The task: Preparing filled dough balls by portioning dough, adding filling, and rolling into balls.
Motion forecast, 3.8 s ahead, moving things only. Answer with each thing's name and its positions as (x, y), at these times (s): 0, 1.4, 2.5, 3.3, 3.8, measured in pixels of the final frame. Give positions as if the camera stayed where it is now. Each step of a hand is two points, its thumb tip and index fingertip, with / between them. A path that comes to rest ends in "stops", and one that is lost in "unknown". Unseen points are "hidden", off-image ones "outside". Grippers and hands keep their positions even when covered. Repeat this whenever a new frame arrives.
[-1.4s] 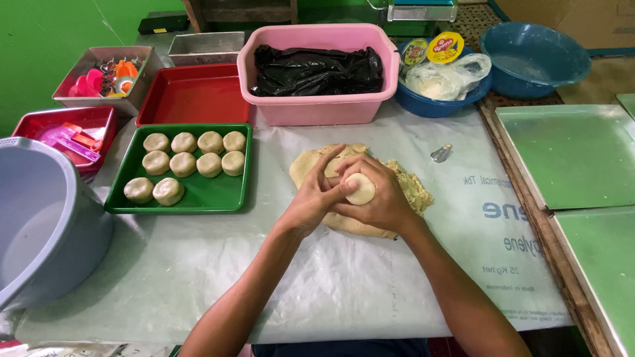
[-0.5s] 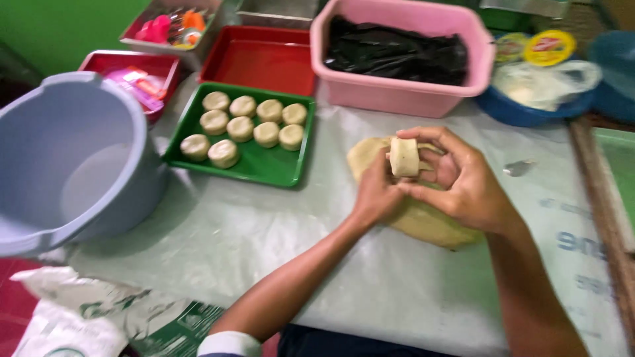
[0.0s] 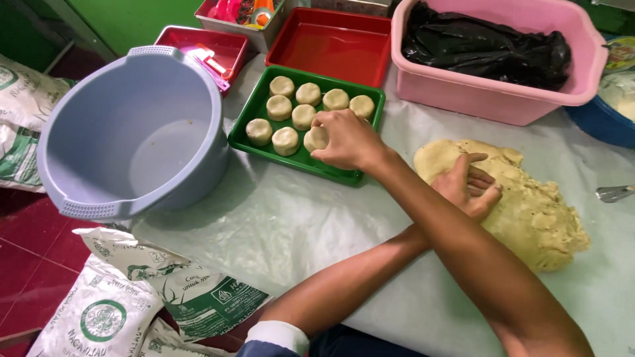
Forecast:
small torn lump of dough: hidden hidden (562, 184) (618, 195) (619, 189)
left hand: (498, 192)/(484, 158) (487, 189)/(494, 167) (538, 200)/(523, 163) (539, 195)/(526, 167) (526, 183)/(523, 164)
right hand: (318, 151)/(316, 129) (532, 185)/(537, 182) (540, 164)/(544, 188) outside/(610, 190) outside

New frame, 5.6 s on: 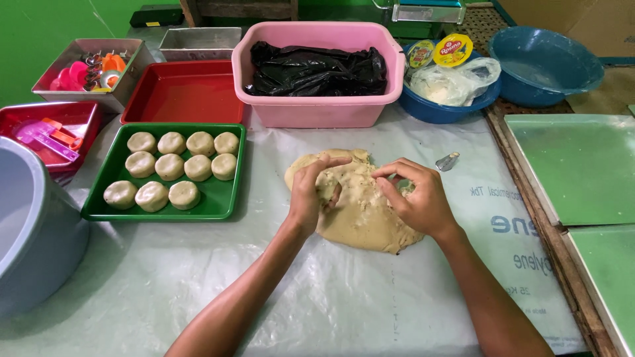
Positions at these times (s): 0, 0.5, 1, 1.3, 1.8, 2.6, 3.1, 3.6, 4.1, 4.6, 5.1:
small torn lump of dough: (325, 186) (352, 183) (400, 184) (403, 187) (391, 178) (399, 190) (409, 189) (408, 185) (402, 193) (406, 192) (392, 183)
left hand: (324, 156)/(348, 157) (308, 155)/(347, 148) (299, 151)/(327, 139) (311, 158)/(332, 144) (317, 162)/(334, 147) (321, 163)/(338, 150) (322, 162)/(332, 147) (325, 164)/(334, 147) (328, 166)/(335, 148) (330, 166)/(337, 149) (333, 165)/(341, 152)
right hand: (376, 181)/(373, 180) (342, 215)/(349, 162) (409, 164)/(380, 156) (395, 154)/(391, 196) (411, 160)/(385, 156) (392, 160)/(375, 160) (414, 151)/(406, 194) (399, 168)/(385, 156) (398, 177)/(378, 166) (403, 177)/(391, 165) (404, 178)/(391, 152)

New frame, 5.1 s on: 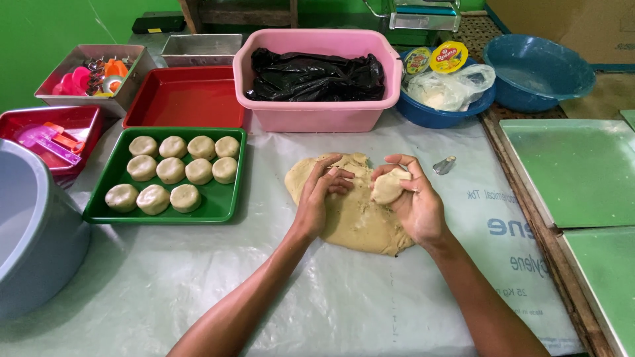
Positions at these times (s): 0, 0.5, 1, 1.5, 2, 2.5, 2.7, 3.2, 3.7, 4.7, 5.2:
small torn lump of dough: (390, 186) (405, 192) (405, 194) (418, 198) (392, 187) (400, 200) (400, 201) (401, 197) (416, 199) (408, 197) (407, 201)
left hand: (332, 169)/(340, 156) (332, 169)/(343, 159) (334, 169)/(349, 164) (335, 170)/(350, 165) (340, 173)/(352, 169) (342, 173)/(355, 174) (346, 177)/(356, 176) stops
right hand: (402, 181)/(389, 156) (422, 162)/(385, 159) (403, 162)/(390, 167) (420, 161)/(426, 197) (396, 175)/(386, 157) (392, 176)/(382, 168) (391, 176)/(380, 177) (403, 159)/(387, 177) (432, 149)/(418, 193) (409, 168)/(400, 181) (405, 161)/(405, 200)

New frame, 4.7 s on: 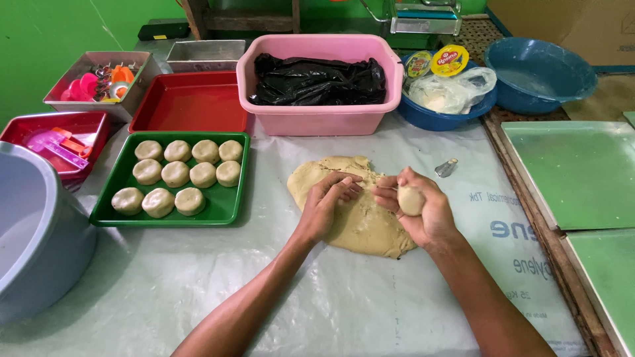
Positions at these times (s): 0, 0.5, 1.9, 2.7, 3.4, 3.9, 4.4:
small torn lump of dough: (411, 199) (409, 204) (347, 194) (331, 192) (347, 201) (362, 201) (362, 202)
left hand: (349, 181)/(361, 180) (350, 181)/(361, 181) (371, 196)/(357, 160) (356, 184)/(348, 166) (345, 187)/(345, 159) (357, 192)/(343, 161) (372, 208)/(350, 164)
right hand: (412, 170)/(402, 184) (407, 163)/(407, 202) (359, 209)/(361, 171) (360, 198)/(360, 180) (352, 213)/(349, 180) (350, 221)/(355, 177) (355, 211)/(355, 193)

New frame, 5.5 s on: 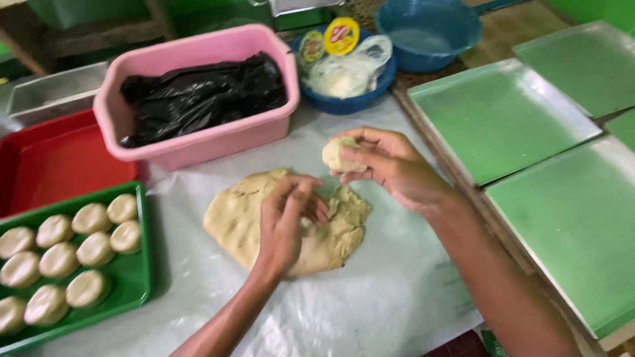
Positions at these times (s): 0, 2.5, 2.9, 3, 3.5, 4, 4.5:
small torn lump of dough: (343, 155) (445, 63) (457, 34) (464, 31) (479, 19) (416, 66) (307, 165)
right hand: (346, 149)/(334, 140) (445, 70)/(448, 61) (463, 31)/(456, 37) (470, 23)/(459, 28) (465, 14)/(467, 27) (405, 44)/(399, 72) (285, 148)/(296, 175)

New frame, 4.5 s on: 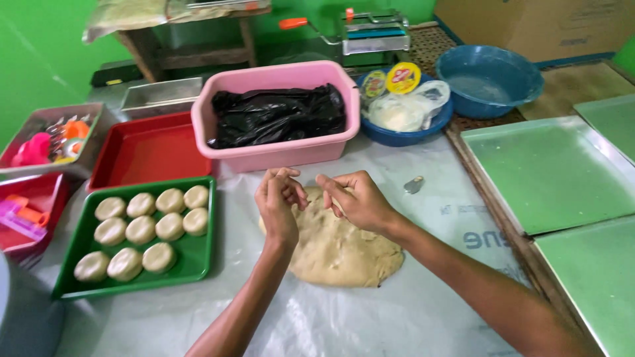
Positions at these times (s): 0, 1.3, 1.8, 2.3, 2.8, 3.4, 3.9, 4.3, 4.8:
small torn lump of dough: (340, 197) (346, 220) (343, 225) (338, 212) (345, 220) (345, 218) (343, 207) (338, 189) (347, 201)
left hand: (283, 174)/(297, 174) (334, 205)/(330, 173) (313, 194)/(319, 170) (301, 188)/(309, 168) (300, 187)/(309, 169) (303, 187)/(314, 173) stops
right hand: (321, 178)/(328, 206) (346, 179)/(342, 215) (340, 199)/(328, 219) (325, 201)/(327, 221) (336, 211)/(337, 227) (343, 201)/(337, 222) (351, 198)/(335, 198) (351, 196)/(341, 175) (336, 214)/(333, 182)

